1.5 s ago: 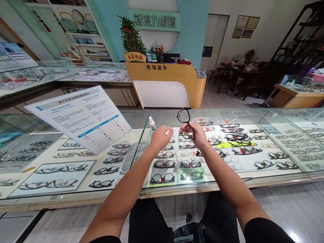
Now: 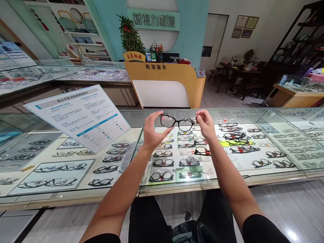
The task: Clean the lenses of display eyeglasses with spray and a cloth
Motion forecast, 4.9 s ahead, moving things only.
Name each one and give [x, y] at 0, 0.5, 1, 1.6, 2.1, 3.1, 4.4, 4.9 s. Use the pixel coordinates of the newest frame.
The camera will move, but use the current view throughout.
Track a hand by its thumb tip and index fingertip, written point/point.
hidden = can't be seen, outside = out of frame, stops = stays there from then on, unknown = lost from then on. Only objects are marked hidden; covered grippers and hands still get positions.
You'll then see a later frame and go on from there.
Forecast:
black-framed eyeglasses: [177, 122] [175, 86] [178, 91] [180, 90] [180, 92] [181, 92] [184, 88] [184, 89]
left hand: [173, 126]/[162, 113] [172, 99]/[140, 72] [175, 99]/[154, 80] [176, 98]/[160, 80] [179, 99]/[161, 80] [181, 102]/[162, 80] [177, 98]/[164, 83] [177, 98]/[164, 81]
right hand: [196, 114]/[197, 115] [199, 104]/[207, 74] [192, 101]/[200, 80] [194, 98]/[199, 83] [194, 100]/[194, 87] [195, 100]/[196, 90] [196, 97]/[204, 80] [196, 97]/[203, 78]

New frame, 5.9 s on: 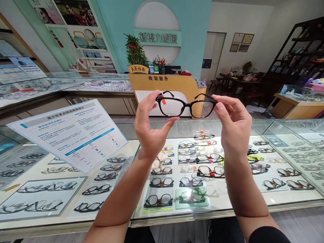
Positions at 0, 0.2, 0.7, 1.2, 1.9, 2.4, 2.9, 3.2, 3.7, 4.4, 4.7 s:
black-framed eyeglasses: [187, 107] [187, 107] [185, 109] [185, 108] [187, 109] [185, 111] [182, 112] [184, 121] [187, 125] [188, 115] [186, 113]
left hand: [181, 118]/[157, 91] [182, 119]/[157, 90] [183, 118]/[157, 91] [183, 122]/[159, 94] [184, 123]/[162, 95] [184, 121]/[159, 97] [182, 122]/[161, 94] [185, 127]/[174, 98] [186, 130]/[180, 101] [188, 123]/[187, 124] [189, 119]/[182, 120]
right hand: [218, 105]/[212, 94] [217, 105]/[212, 95] [216, 106]/[209, 98] [216, 106]/[214, 102] [216, 105]/[215, 103] [212, 105]/[208, 105] [208, 109]/[205, 108] [191, 123]/[191, 123] [189, 127]/[187, 130] [191, 119]/[190, 121] [186, 124]/[181, 119]

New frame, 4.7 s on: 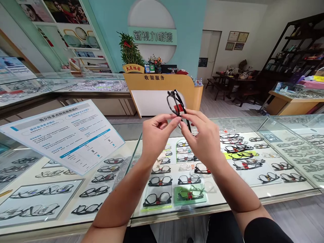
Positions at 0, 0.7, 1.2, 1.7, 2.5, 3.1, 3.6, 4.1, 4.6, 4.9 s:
black-framed eyeglasses: [180, 111] [205, 134] [208, 143] [207, 147] [207, 150] stops
clear-framed eyeglasses: hidden hidden [209, 131] [209, 131] [207, 132] [203, 131] [168, 140] [170, 145] [168, 145] [173, 145]
left hand: [184, 118]/[178, 119] [199, 134]/[197, 135] [205, 143]/[204, 143] [205, 146]/[203, 146] [202, 140]/[201, 139] [201, 130]/[197, 131] [170, 138]/[168, 138] [171, 142]/[171, 140] [170, 141]/[170, 139] [172, 144]/[172, 141]
right hand: [181, 122]/[176, 118] [229, 118]/[228, 113] [227, 124]/[225, 119] [223, 126]/[221, 121] [225, 120]/[221, 124] [224, 121]/[227, 134] [179, 135]/[185, 143] [172, 147]/[172, 148] [184, 137]/[184, 139] [194, 130]/[193, 127]

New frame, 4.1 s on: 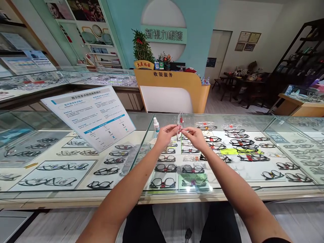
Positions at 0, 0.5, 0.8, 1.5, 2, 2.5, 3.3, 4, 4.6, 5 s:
clear-framed eyeglasses: [180, 126] [178, 127] [182, 128] [183, 128] [180, 123] [181, 125] [183, 126] [183, 125] [178, 129] [186, 125]
small white spray bottle: [156, 126] [156, 126] [156, 126] [156, 126] [156, 126] [156, 126] [156, 125] [166, 132] [168, 133] [175, 139]
left hand: [180, 127]/[179, 127] [179, 126]/[178, 126] [181, 129]/[180, 128] [183, 131]/[182, 130] [178, 126]/[176, 127] [180, 129]/[178, 129] [161, 125]/[153, 120] [160, 116]/[167, 132] [170, 123]/[170, 136] [179, 130]/[173, 141]
right hand: [180, 131]/[180, 134] [192, 123]/[191, 126] [202, 118]/[201, 116] [187, 128]/[190, 117] [193, 132]/[188, 121] [177, 137]/[177, 127] [180, 132]/[176, 129] [181, 130]/[176, 133] [179, 132]/[171, 137] [186, 124]/[178, 128]

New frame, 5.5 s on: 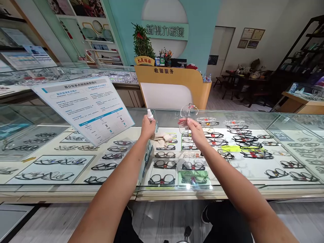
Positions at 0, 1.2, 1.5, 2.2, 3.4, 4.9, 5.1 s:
beige cleaning cloth: [164, 140] [169, 137] [169, 138] [172, 131] [179, 132] [173, 125] [171, 123]
left hand: [154, 120]/[152, 118] [163, 139]/[168, 134] [169, 129]/[168, 132] [174, 120]/[167, 125] [166, 116]/[162, 120] [171, 115]/[162, 120] [168, 113]/[160, 119]
right hand: [187, 117]/[179, 122] [187, 117]/[178, 121] [187, 117]/[178, 121] [185, 118]/[175, 123] [191, 114]/[182, 119] [186, 117]/[179, 123] [179, 122]/[173, 129]

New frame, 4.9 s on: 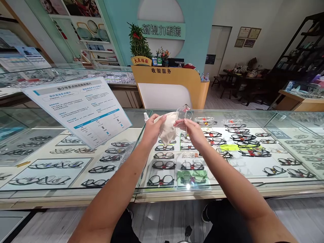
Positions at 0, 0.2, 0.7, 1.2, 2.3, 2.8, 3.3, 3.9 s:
clear-framed eyeglasses: [182, 117] [178, 120] [178, 121] [177, 121] [174, 123] stops
beige cleaning cloth: [169, 127] [168, 125] [171, 123] [173, 121] [172, 128] [171, 129] [172, 132] [172, 128]
left hand: [168, 115]/[159, 121] [166, 113]/[158, 120] [171, 116]/[162, 122] [171, 117]/[170, 120] [175, 121]/[174, 121] [179, 125]/[173, 125] [175, 119]/[173, 125] [179, 129]/[174, 125]
right hand: [183, 118]/[176, 123] [176, 123]/[171, 129] [176, 124]/[171, 130] [174, 126]/[170, 133] [177, 125]/[171, 134] [175, 127]/[171, 136] [174, 130]/[173, 141] [178, 126]/[175, 137]

